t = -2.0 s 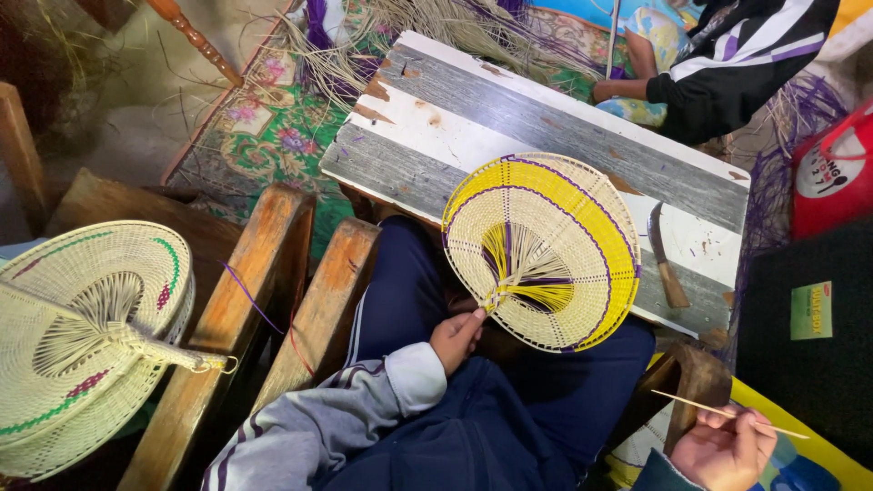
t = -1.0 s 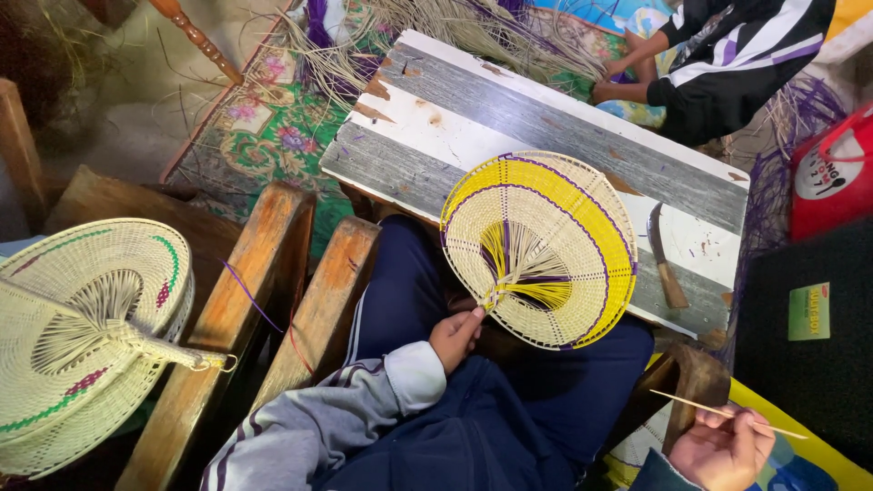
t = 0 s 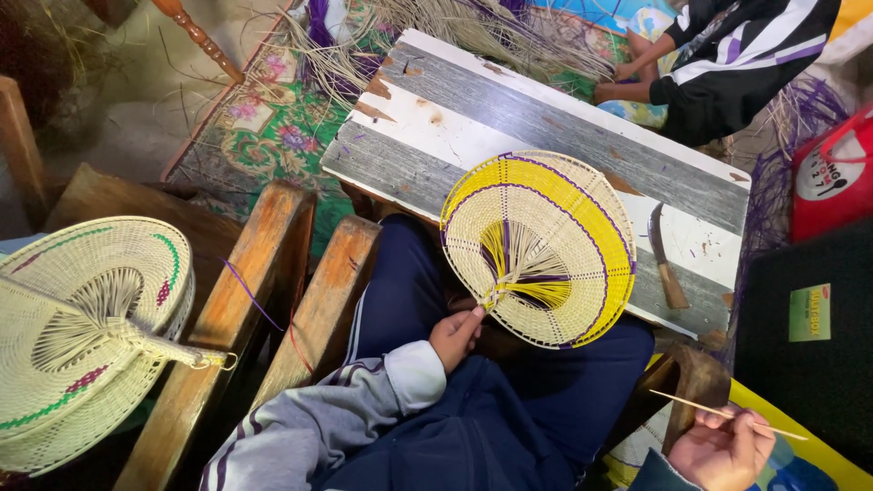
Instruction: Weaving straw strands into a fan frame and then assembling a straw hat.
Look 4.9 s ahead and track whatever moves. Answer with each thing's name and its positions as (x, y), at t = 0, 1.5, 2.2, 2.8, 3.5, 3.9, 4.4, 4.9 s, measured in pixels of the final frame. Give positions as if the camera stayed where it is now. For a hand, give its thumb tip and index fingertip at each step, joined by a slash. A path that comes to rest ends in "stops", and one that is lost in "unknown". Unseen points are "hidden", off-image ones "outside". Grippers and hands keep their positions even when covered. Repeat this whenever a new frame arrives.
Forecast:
woven straw fan with yellow and purple band: (537, 250) (457, 145) stops
thin wooden stick: (727, 415) (560, 289) hidden hidden hidden hidden hidden hidden
unfinished woven straw hat: hidden hidden outside outside (560, 204) (551, 263) (498, 268) (494, 259)
left hand: (479, 309)/(476, 337) (445, 173)/(397, 149) (418, 23)/(384, 59) (445, 32)/(444, 54) (544, 266)/(553, 253) (514, 301)/(534, 268) (490, 346)/(499, 303) (471, 312)/(470, 291)
right hand: (742, 413)/(748, 418) (568, 278)/(573, 266) (552, 192)/(554, 186) (554, 200)/(556, 195) (729, 338)/(727, 337) (605, 397)/(611, 373) (521, 353)/(534, 339) (482, 349)/(485, 352)

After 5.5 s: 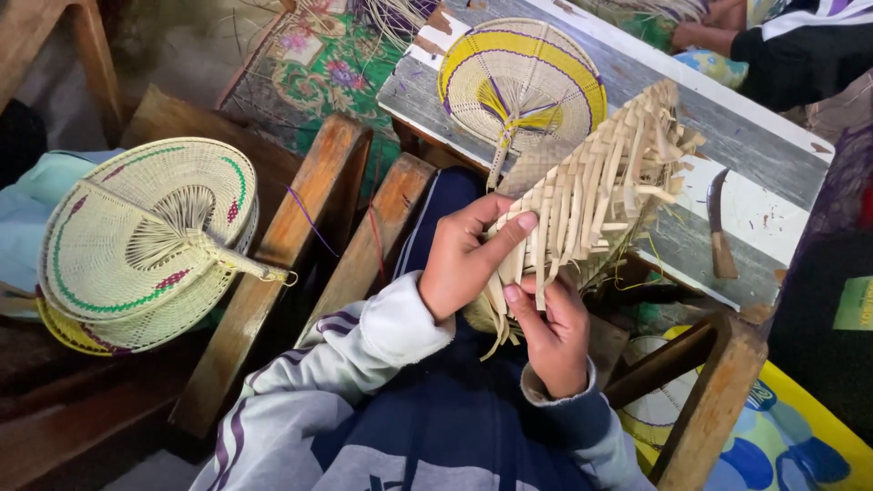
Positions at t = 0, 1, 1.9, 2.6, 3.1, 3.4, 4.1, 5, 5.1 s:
unfinished woven straw hat: (580, 205) (584, 221) (582, 223) (603, 233) stops
left hand: (532, 216)/(529, 223) (553, 280)/(546, 205) (536, 250)/(541, 199) (548, 260)/(546, 255) (554, 251)/(533, 266) (552, 251)/(534, 266) (535, 251)/(518, 278) (550, 269)/(548, 261) (552, 268)/(547, 265)
right hand: (511, 288)/(514, 283) (523, 315)/(531, 305) (554, 297)/(569, 279) (549, 313)/(547, 318) (510, 309)/(518, 319) (508, 311)/(518, 322) (557, 329)/(541, 326) (535, 328)/(530, 321) (543, 331)/(533, 329)

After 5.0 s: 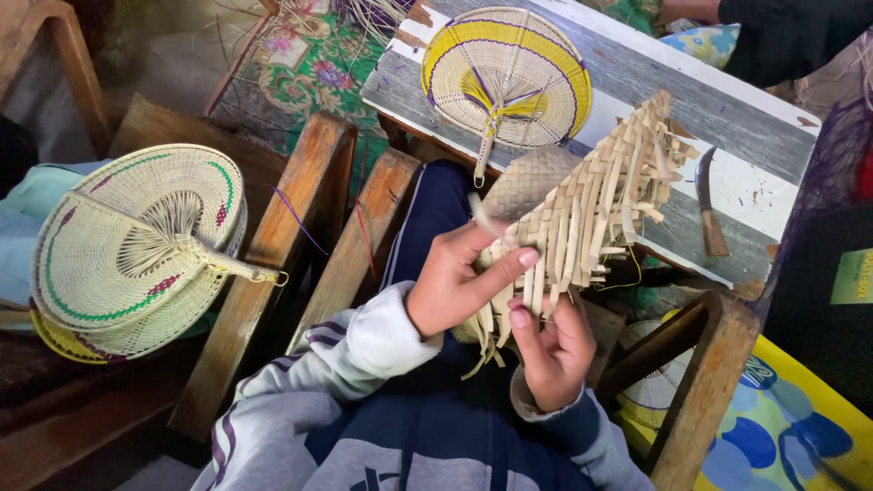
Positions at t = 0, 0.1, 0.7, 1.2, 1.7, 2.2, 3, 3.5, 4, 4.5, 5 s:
unfinished woven straw hat: (577, 211) (577, 211) (582, 215) (587, 213) (552, 205) (550, 204) (537, 182) (557, 203) stops
left hand: (528, 252)/(527, 245) (529, 251)/(526, 248) (531, 237)/(505, 261) (534, 256)/(525, 258) (509, 248)/(501, 253) (498, 235)/(490, 246) (506, 173)/(507, 178) (481, 202)/(501, 193) (486, 204)/(502, 199) stops
right hand: (520, 312)/(515, 306) (527, 315)/(518, 314) (507, 311)/(516, 327) (522, 242)/(549, 200) (500, 294)/(507, 300) (485, 307)/(486, 294) (472, 262)/(473, 248) (484, 284)/(481, 268) (483, 289)/(480, 272) stops

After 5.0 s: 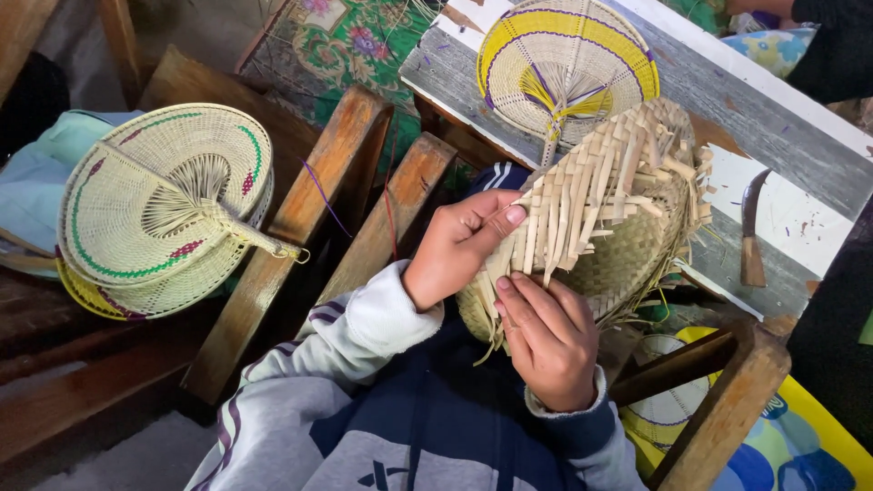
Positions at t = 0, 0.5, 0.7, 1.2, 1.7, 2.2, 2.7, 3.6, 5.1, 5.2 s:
unfinished woven straw hat: (597, 218) (600, 219) (603, 218) (724, 72) (668, 126) (674, 129) (678, 126) (682, 147) (671, 151) (668, 153)
left hand: (519, 213)/(535, 213) (522, 215)/(536, 213) (529, 211)/(545, 209) (619, 103)/(633, 88) (546, 124)/(557, 129) (589, 99)/(591, 105) (606, 94)/(612, 101) (612, 126)/(616, 134) (611, 143)/(624, 129) (608, 143)/(625, 126)
right hand: (503, 303)/(500, 284) (504, 303)/(502, 285) (507, 301)/(507, 282) (631, 196)/(631, 180) (574, 181)/(577, 159) (571, 164)/(573, 145) (596, 172)/(596, 162) (600, 181)/(603, 188) (645, 197)/(665, 183) (646, 197)/(666, 186)

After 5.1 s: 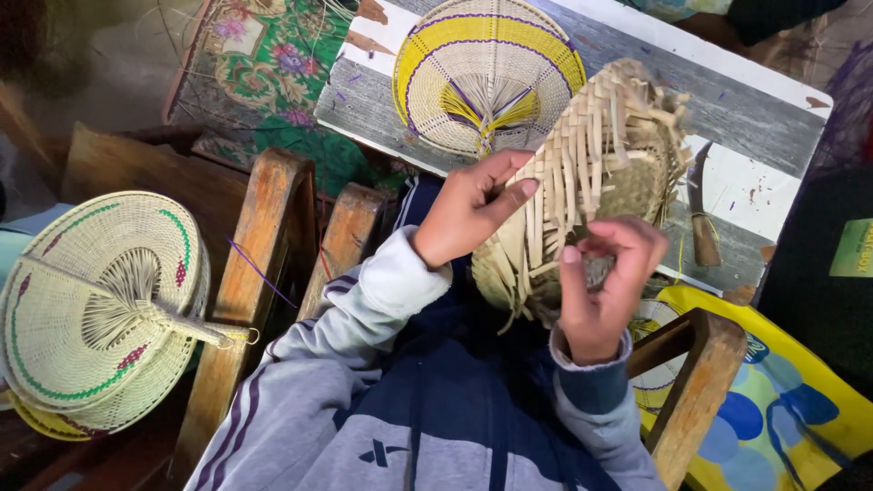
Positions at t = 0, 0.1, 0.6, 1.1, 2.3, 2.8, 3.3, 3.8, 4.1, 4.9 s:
unfinished woven straw hat: (589, 184) (587, 186) (595, 185) (601, 189) (602, 199) (603, 209) stops
left hand: (529, 183)/(540, 167) (526, 183)/(540, 164) (527, 188)/(535, 160) (531, 177)/(531, 169) (532, 174)/(535, 175) (533, 174)/(535, 175) (533, 165)/(520, 183) (532, 161)/(515, 184) (533, 161)/(519, 185) (538, 163)/(530, 187)
right hand: (570, 240)/(587, 223) (567, 246)/(585, 230) (530, 236)/(555, 244) (514, 240)/(528, 244) (517, 231)/(521, 241) (513, 234)/(519, 243) (509, 238)/(514, 248) (518, 239)/(522, 246) (523, 239)/(524, 248) (528, 242)/(530, 249)

